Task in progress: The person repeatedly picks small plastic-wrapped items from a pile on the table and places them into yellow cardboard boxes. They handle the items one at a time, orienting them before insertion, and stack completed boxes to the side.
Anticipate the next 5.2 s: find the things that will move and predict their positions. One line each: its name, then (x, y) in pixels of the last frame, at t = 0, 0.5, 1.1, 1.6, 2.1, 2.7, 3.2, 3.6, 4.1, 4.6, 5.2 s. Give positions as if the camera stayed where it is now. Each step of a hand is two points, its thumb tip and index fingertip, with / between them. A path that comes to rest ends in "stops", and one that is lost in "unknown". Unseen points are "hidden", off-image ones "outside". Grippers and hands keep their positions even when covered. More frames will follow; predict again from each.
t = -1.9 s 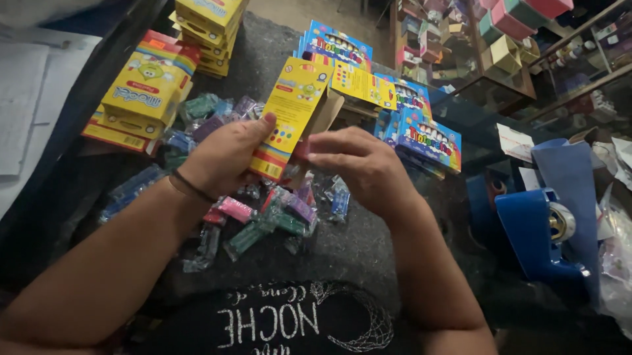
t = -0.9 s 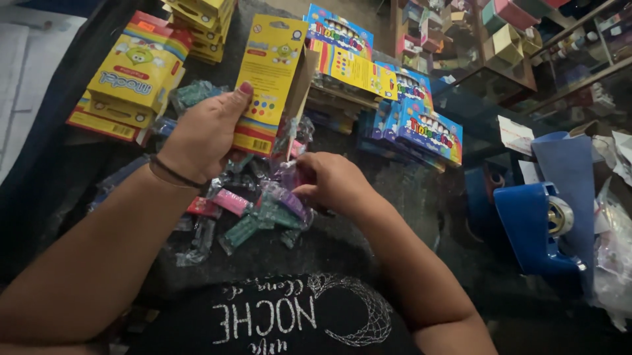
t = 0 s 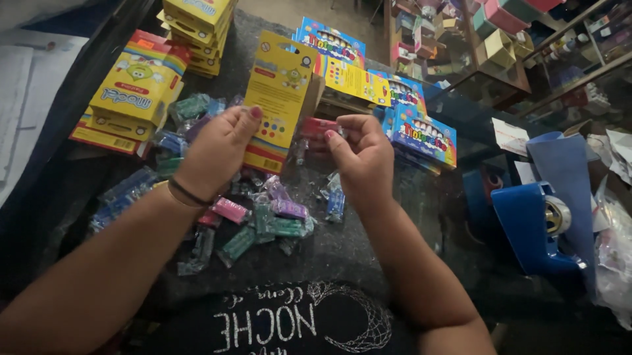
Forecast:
yellow cardboard clay box: (279, 102) (280, 104) (278, 104) (229, 75) (269, 89) (265, 89) (154, 58) (159, 60) (150, 65) (154, 63) (209, 49)
wrapped red clay bar: hidden hidden hidden hidden (328, 150) (291, 145) (298, 137) (278, 177) (200, 208) (219, 186) (212, 205)
left hand: (262, 105)/(265, 130) (262, 102)/(270, 128) (268, 111)/(266, 121) (224, 73)/(230, 96) (247, 92)/(253, 117) (240, 94)/(247, 125) (103, 42)/(158, 52) (112, 42)/(157, 59) (98, 43)/(139, 36) (103, 40)/(148, 60) (186, 48)/(209, 83)
right hand: (326, 136)/(335, 120) (320, 133)/(327, 129) (287, 160)/(278, 148) (293, 165)/(306, 143) (333, 156)/(331, 151) (307, 148)/(310, 139) (314, 150)/(307, 140) (284, 178)/(281, 169) (215, 209)/(193, 204) (224, 200)/(224, 197) (221, 227)/(224, 208)

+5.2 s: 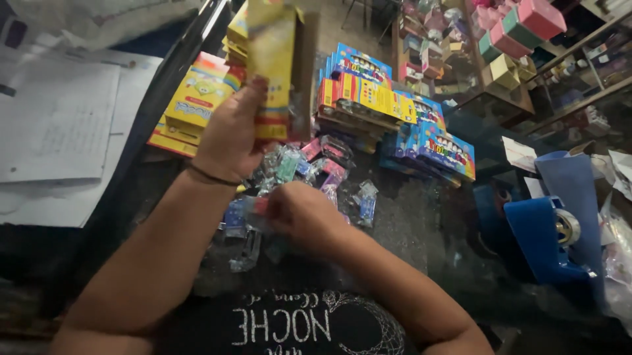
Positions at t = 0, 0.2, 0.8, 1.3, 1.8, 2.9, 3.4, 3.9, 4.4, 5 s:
yellow cardboard clay box: (278, 71) (301, 82) (321, 105) (323, 136) (319, 130) (331, 137) (329, 130) (318, 119) stops
wrapped red clay bar: (261, 205) (311, 191) (349, 121) hidden hidden hidden hidden hidden hidden hidden
wrapped red clay bar: (259, 208) (309, 196) (352, 125) hidden hidden hidden hidden hidden hidden hidden
left hand: (262, 70)/(273, 99) (279, 84)/(287, 118) (293, 103)/(301, 132) (303, 124)/(303, 151) (311, 132)/(308, 147) (317, 134)/(300, 154) (310, 128)/(303, 148) (315, 135)/(307, 133) (313, 141)/(302, 130) (311, 134)/(299, 118)
right hand: (269, 225)/(271, 208) (312, 211)/(316, 193) (352, 139)/(356, 127) (331, 149)/(340, 137) (325, 153)/(329, 128) (363, 112)/(355, 114) (373, 105)/(378, 99) (321, 144)/(328, 125) (321, 148)/(320, 119) (328, 139)/(319, 143)

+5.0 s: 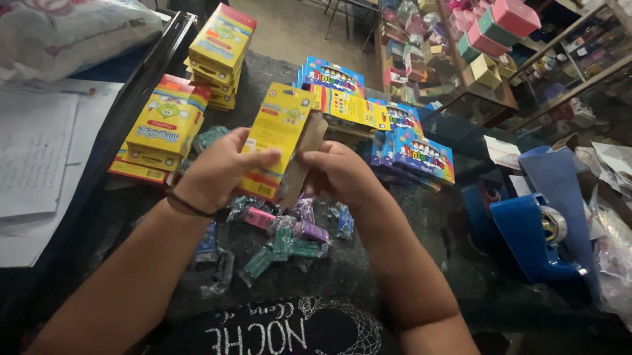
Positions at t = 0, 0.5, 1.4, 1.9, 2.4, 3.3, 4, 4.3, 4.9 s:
yellow cardboard clay box: (279, 143) (370, 99) (369, 112) stops
yellow cardboard clay box: (170, 115) (170, 115) (179, 109) (241, 132) (280, 148) (266, 153) (263, 150) (255, 148) (237, 138)
left hand: (281, 152)/(271, 136) (268, 142)/(263, 135) (198, 141)/(152, 111) (249, 165)/(221, 134) (233, 108)/(250, 120) (284, 170)/(286, 139) (273, 172)/(254, 117) (274, 161)/(235, 117) (265, 150)/(219, 112)
right hand: (300, 156)/(292, 160) (370, 109)/(371, 114) (358, 119)/(348, 139) (297, 163)/(309, 123) (316, 148)/(308, 152) (287, 163)/(289, 174) (285, 159)/(285, 166) (281, 170)/(284, 171) (305, 178)/(308, 167)

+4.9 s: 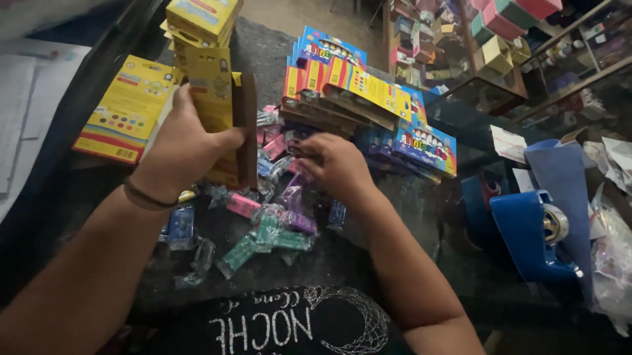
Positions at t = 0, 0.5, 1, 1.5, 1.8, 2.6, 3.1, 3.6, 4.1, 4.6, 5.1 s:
wrapped pink clay bar: (299, 169) (300, 168) (295, 165) (274, 150) (272, 153) (266, 160) (273, 157) (259, 166) hidden hidden hidden
wrapped pink clay bar: (275, 147) (275, 147) (275, 147) (273, 141) (273, 142) (266, 151) (272, 150) (261, 161) hidden hidden hidden
left hand: (251, 131)/(202, 85) (249, 131)/(199, 84) (251, 130)/(199, 86) (252, 133)/(204, 86) (256, 132)/(207, 87) (257, 134)/(206, 100) (257, 128)/(204, 87) (259, 119)/(196, 92) (262, 121)/(193, 85) (262, 125)/(207, 94) (259, 127)/(213, 100)
right hand: (297, 163)/(300, 150) (289, 176)/(303, 158) (292, 177)/(302, 163) (271, 163)/(279, 158) (274, 166)/(280, 151) (263, 167)/(281, 153) (263, 162)/(278, 156) (259, 174)/(257, 148) (265, 181)/(255, 162) (256, 193)/(253, 170) (255, 187)/(258, 174)

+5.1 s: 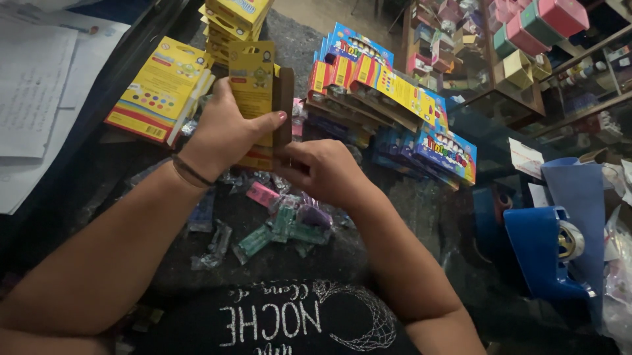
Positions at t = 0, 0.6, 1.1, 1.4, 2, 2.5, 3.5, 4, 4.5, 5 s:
yellow cardboard clay box: (257, 104) (257, 101) (248, 97) (247, 96) (247, 91) (249, 94) (251, 95) (238, 80) (241, 82) (242, 85)
wrapped bright pink clay bar: (262, 194) (262, 194) (262, 194) (262, 194) (262, 194) (262, 194) (262, 194) (258, 194) (348, 150) (335, 155)
left hand: (283, 113)/(240, 83) (280, 113)/(242, 82) (279, 103)/(234, 79) (278, 110)/(237, 79) (279, 110)/(241, 71) (281, 111)/(240, 75) (283, 111)/(240, 68) (268, 97)/(220, 58) (270, 98)/(222, 59) (270, 104)/(222, 59)
right hand: (275, 171)/(278, 160) (281, 152)/(279, 151) (281, 175)/(280, 170) (280, 172)/(275, 164) (279, 164)/(282, 162) (272, 165)/(281, 123) (262, 181)/(256, 152) (258, 206)/(269, 194) (357, 150)/(358, 147) (337, 159)/(331, 152)

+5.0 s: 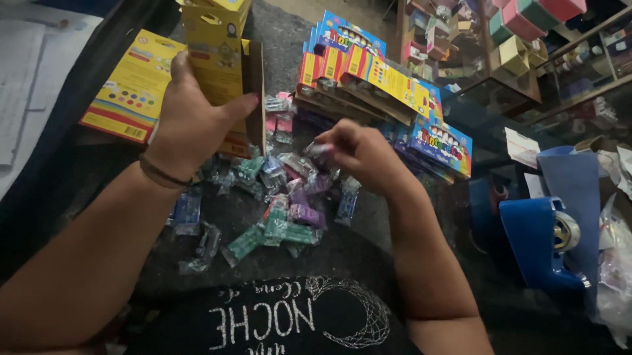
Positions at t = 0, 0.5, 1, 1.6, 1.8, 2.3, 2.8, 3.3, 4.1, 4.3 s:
yellow cardboard clay box: (223, 80) (224, 83) (225, 82) (225, 84) (227, 83) (232, 87) (251, 93) (266, 106) (255, 100) (257, 99)
wrapped bright pink clay bar: (324, 151) (296, 161) (325, 138) (288, 175) (294, 178) (298, 149) (292, 134) (299, 135) hidden hidden
wrapped pink clay bar: hidden (292, 173) (296, 175) (286, 179) (292, 184) (293, 155) (289, 143) (298, 141) hidden hidden
left hand: (254, 99)/(201, 52) (255, 101)/(204, 54) (255, 101)/(204, 56) (257, 99)/(206, 60) (259, 100)/(210, 57) (265, 106)/(211, 55) (284, 123)/(229, 59) (281, 115)/(262, 84) (261, 95)/(252, 80) (272, 107)/(256, 80)
right hand: (327, 155)/(320, 148) (291, 173)/(305, 162) (329, 145)/(331, 140) (291, 186)/(301, 184) (292, 193)/(299, 161) (297, 167)/(291, 142) (286, 151)/(295, 117) (287, 137)/(296, 123) (279, 141)/(281, 121) (282, 142)/(281, 123)

